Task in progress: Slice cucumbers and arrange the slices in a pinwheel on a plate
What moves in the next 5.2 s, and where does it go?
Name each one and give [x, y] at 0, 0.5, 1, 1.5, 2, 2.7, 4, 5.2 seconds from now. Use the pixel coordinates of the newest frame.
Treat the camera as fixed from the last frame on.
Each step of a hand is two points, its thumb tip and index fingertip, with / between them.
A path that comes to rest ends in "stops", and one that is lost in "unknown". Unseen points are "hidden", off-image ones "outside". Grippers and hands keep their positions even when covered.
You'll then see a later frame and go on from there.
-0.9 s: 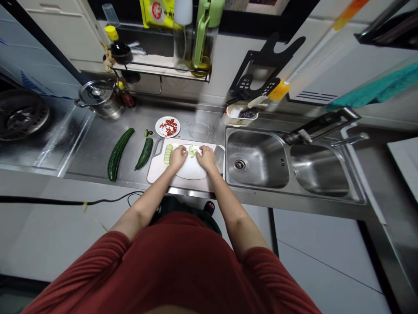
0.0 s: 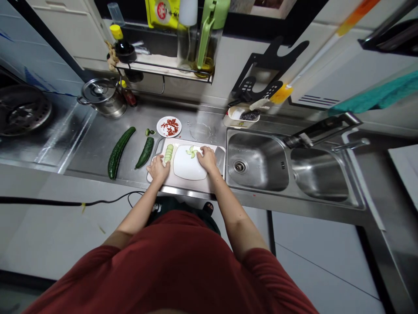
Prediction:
pale green cucumber slice: [166, 161] [167, 161] [173, 159] [181, 157] [186, 158] [192, 153] [194, 154] [205, 162]
right hand: [199, 152]/[200, 150] [199, 152]/[200, 150] [200, 151]/[201, 149] [185, 153]/[184, 152] [189, 155]/[189, 157] [195, 154]/[194, 154] [198, 158]/[197, 159] [207, 164]/[205, 164]

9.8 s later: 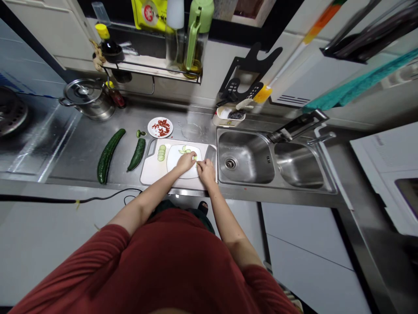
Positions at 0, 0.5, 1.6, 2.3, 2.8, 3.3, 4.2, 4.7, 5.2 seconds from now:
left hand: [195, 160]/[197, 156] [195, 160]/[196, 156] [169, 164]/[168, 161] [188, 163]/[195, 160] [189, 163]/[196, 161] [190, 163]/[196, 161] [195, 159]/[197, 157] stops

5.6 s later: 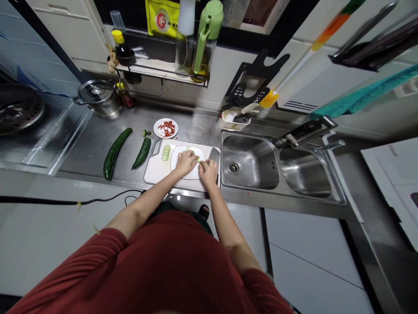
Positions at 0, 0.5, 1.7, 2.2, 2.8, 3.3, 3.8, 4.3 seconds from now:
pale green cucumber slice: [165, 158] [165, 158] [164, 158] [169, 155] [184, 152] [184, 151] [187, 150] [188, 151]
left hand: [197, 161]/[199, 158] [168, 160]/[168, 158] [164, 160]/[162, 159] [169, 155]/[166, 155] [182, 153]/[177, 151] [177, 147]/[180, 151] [184, 146]/[189, 150] [184, 151]/[184, 143]
right hand: [201, 166]/[200, 162] [201, 167]/[199, 164] [201, 173]/[199, 170] [200, 171]/[198, 168] [190, 149]/[188, 145] [185, 144]/[185, 148] [189, 143]/[188, 146] [187, 146]/[188, 150]

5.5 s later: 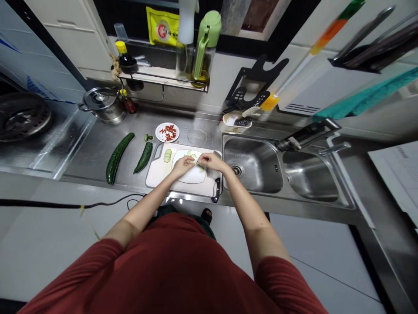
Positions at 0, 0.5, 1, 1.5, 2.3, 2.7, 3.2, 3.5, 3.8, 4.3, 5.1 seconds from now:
left hand: [195, 165]/[194, 161] [197, 166]/[197, 165] [197, 166]/[198, 165] [197, 167]/[198, 164] [196, 170]/[201, 168] stops
right hand: [199, 162]/[199, 163] [202, 164]/[201, 165] [204, 164]/[203, 166] [204, 163]/[203, 163] [203, 165]/[204, 166] [204, 167]/[205, 166] [203, 168]/[204, 168] [204, 167]/[204, 168] [208, 165]/[208, 166] stops

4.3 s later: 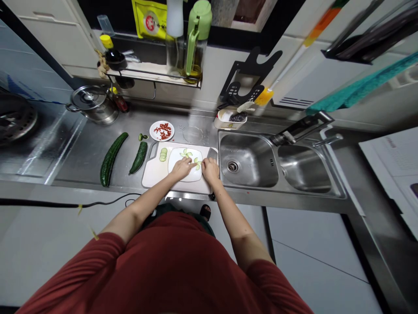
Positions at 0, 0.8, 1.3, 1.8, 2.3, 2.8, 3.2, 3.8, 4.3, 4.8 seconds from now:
pale green cucumber slice: [163, 158] [163, 158] [163, 158] [163, 158] [161, 158] [161, 157] [161, 157] [172, 161] [183, 166] [186, 164]
left hand: [192, 167]/[197, 165] [192, 166]/[197, 165] [190, 164]/[194, 161] [167, 159]/[166, 155] [163, 160]/[159, 158] stops
right hand: [202, 163]/[203, 163] [202, 163]/[203, 162] [202, 165]/[201, 165] [201, 166]/[198, 166] [199, 166]/[197, 166] [199, 167]/[197, 167] [197, 167]/[195, 167] [194, 165]/[193, 164] [186, 165]/[184, 164] [190, 161]/[187, 162]

